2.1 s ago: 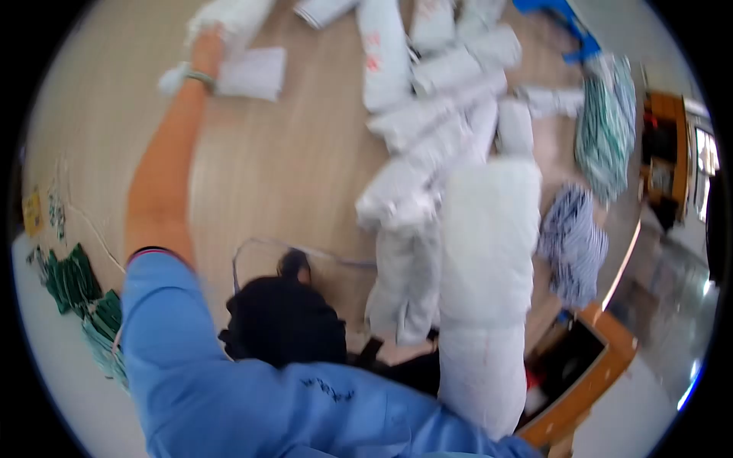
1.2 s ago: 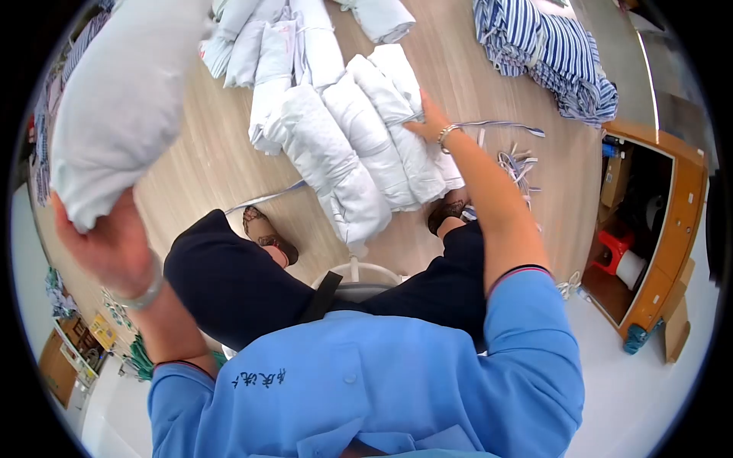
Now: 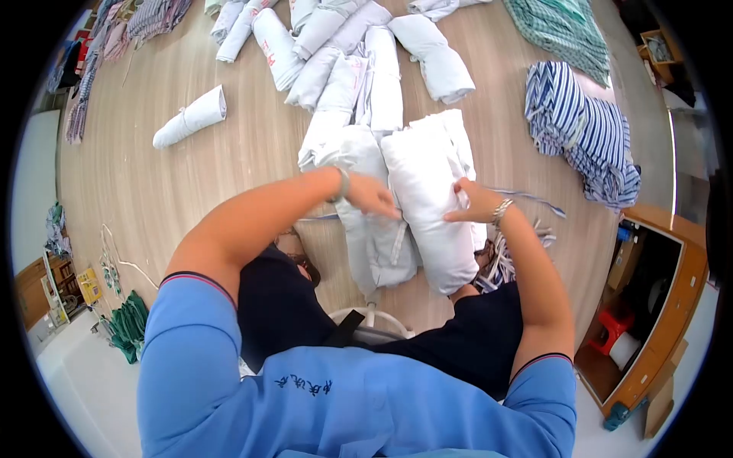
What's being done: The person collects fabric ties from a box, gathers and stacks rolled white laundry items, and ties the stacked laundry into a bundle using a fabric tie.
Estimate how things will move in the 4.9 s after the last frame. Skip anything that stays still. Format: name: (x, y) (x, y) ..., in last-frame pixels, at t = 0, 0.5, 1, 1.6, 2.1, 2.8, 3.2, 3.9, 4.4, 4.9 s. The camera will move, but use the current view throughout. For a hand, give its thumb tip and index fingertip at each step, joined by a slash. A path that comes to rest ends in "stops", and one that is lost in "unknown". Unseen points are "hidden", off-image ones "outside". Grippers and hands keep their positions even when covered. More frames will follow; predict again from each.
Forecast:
thick white laundry roll: (429, 206) (429, 206) (429, 206) (429, 206) (429, 206) (480, 195) (427, 206) (441, 197) stops
pale grey laundry roll: (376, 218) (376, 218) (376, 218) (376, 218) (376, 218) (376, 218) (376, 218) (373, 197) (440, 189) (372, 204)
tied white roll with pink mark: (336, 105) (341, 94) (292, 50) (315, 246) (167, 338) (117, 301) (125, 280) hidden hidden hidden
tied lavender-white coat roll: (381, 80) (379, 76) (413, 69) (499, 194) (263, 301) (248, 270) (258, 261) hidden hidden hidden
left hand: (391, 208)/(389, 199) (346, 119)/(314, 101) (306, 62)/(277, 40) (278, 251)/(332, 235) (193, 326)/(247, 286) (183, 273)/(216, 249) (191, 276)/(223, 256) unknown
right hand: (449, 213)/(459, 186) (384, 85)/(409, 79) (423, 53)/(415, 59) (513, 229)/(504, 191) (428, 283)/(442, 215) (488, 221)/(519, 179) (438, 239)/(449, 196) (376, 241)/(405, 215) (445, 216)/(449, 202) (385, 246)/(404, 229)

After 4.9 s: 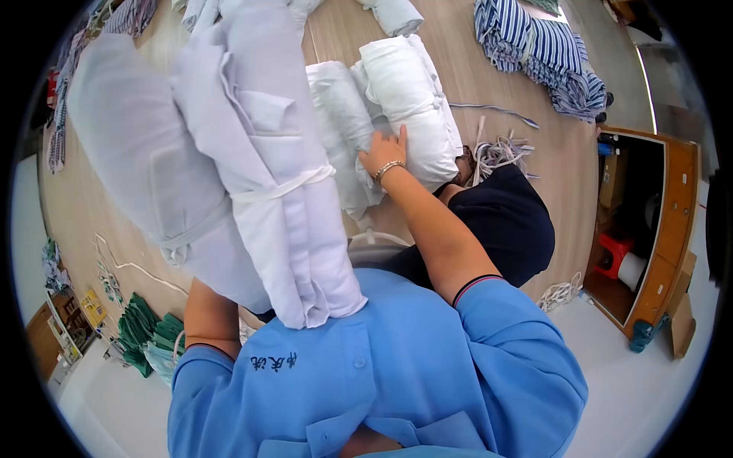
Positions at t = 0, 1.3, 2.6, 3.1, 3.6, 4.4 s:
tied greyish-white coat roll: hidden hidden outside outside (282, 4) (346, 136)
wide tied white laundry roll: (395, 15) (395, 15) (395, 15) (409, 11) (451, 38) (393, 112)
right hand: (364, 151)/(379, 135) (384, 124)/(384, 102) (406, 14)/(408, 10) (409, 23)/(427, 3) (473, 53)/(474, 16) (397, 155)/(375, 129)

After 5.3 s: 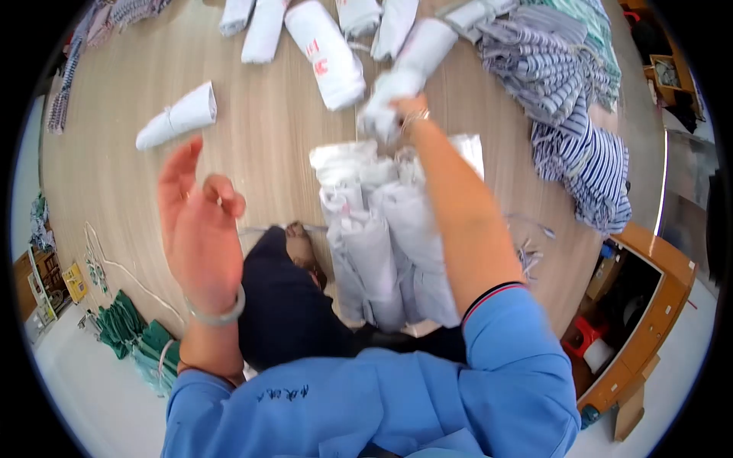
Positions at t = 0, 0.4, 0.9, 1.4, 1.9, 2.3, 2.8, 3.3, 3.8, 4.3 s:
long white roll with red print: (404, 78) (498, 203) (399, 278) (408, 284) stops
blue-grey striped fabric tie: (529, 223) (529, 223) (529, 223) (523, 220) (517, 217) (519, 215) (512, 201) (527, 267) (477, 314) (486, 306)
left hand: (190, 189)/(185, 141) (208, 257)/(202, 206) (242, 352)/(230, 311) (276, 216)/(270, 206) (323, 246)/(318, 238) (327, 250)/(324, 243) (320, 269)/(319, 262) (300, 304)/(299, 297) (366, 341)/(354, 339) (412, 379)/(402, 380)
right hand: (389, 100)/(408, 93) (495, 285)/(502, 232) (420, 345)/(434, 308) (495, 254)/(490, 255) (490, 199)/(487, 204) (487, 200)/(487, 206) (533, 171)/(527, 176) (521, 234)/(496, 246) (405, 317)/(418, 306) (387, 281)/(398, 272)

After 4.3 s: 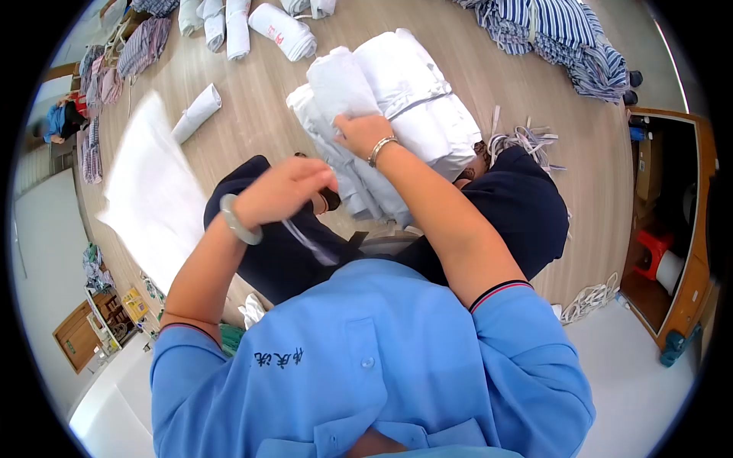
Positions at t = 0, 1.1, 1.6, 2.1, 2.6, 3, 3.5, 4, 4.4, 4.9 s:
blue-grey striped fabric tie: (415, 104) (398, 109) (375, 109) (371, 96) (378, 108) (377, 102) (354, 117) (365, 83) (366, 62) (401, 25)
left hand: (328, 174)/(329, 190) (398, 120)/(382, 124) (371, 122)/(370, 123) (373, 114)/(366, 125) (377, 111)/(372, 131) (388, 115)/(385, 131) (380, 114)/(378, 127) (404, 99)/(397, 104) (395, 102)/(390, 105) (419, 57)/(423, 65)
right hand: (334, 135)/(344, 127) (313, 142)/(319, 137) (397, 72)/(400, 107) (393, 97)/(393, 102) (384, 116)/(378, 118) (399, 110)/(392, 112) (382, 131)/(383, 132) (455, 62)/(444, 62) (457, 62)/(453, 63) (469, 78)/(464, 77)

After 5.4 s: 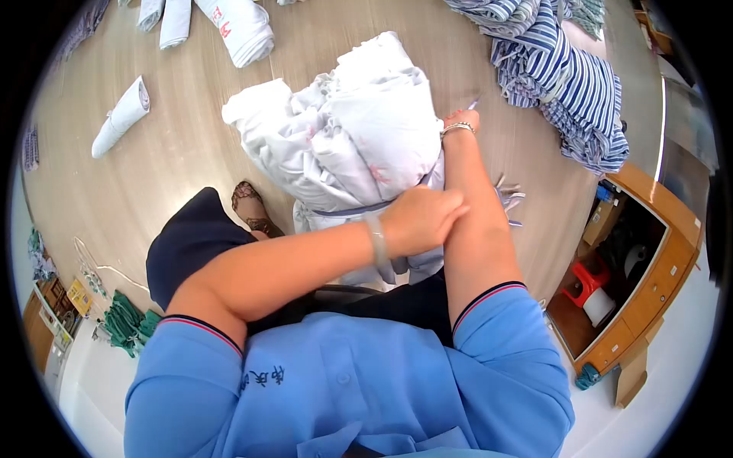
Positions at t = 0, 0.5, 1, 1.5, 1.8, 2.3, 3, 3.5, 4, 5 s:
blue-grey striped fabric tie: (426, 180) (438, 142) (443, 182) (438, 184) (463, 167) (459, 158) (443, 177) (433, 224) (396, 218) (422, 226)
bundle of white laundry rolls: (349, 158) (356, 146) (359, 147) (361, 147) (373, 147) (366, 139) (366, 134) (385, 148) stops
left hand: (462, 211)/(447, 214) (413, 227)/(408, 225) (419, 235)/(408, 231) (425, 236)/(416, 230) (480, 207)/(470, 208) (481, 207)/(471, 199) (420, 203)/(413, 195) (418, 235)/(427, 235) (427, 231)/(422, 236) (427, 240)/(419, 246)
right hand: (461, 112)/(457, 108) (449, 120)/(447, 127) (488, 182)/(478, 182) (484, 163)/(473, 166) (497, 141)/(490, 140) (486, 126)/(486, 127) (475, 175)/(468, 174) (465, 238)/(455, 241) (416, 226)/(411, 218) (436, 243)/(438, 244)

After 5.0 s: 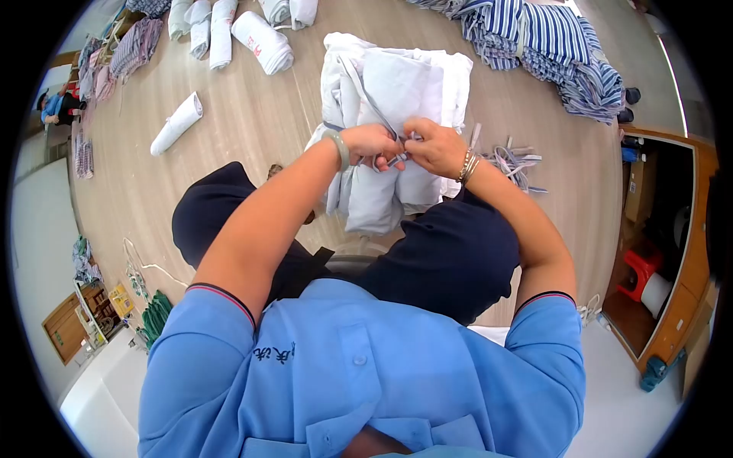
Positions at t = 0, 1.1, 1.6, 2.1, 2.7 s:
left hand: (403, 149)/(399, 158) (405, 139)/(410, 146) (383, 136)/(373, 131) (360, 136)/(351, 140) (310, 108)/(320, 119)
right hand: (413, 151)/(414, 149) (418, 153)/(420, 141) (430, 146)/(434, 144) (430, 139)/(433, 146) (465, 127)/(457, 134)

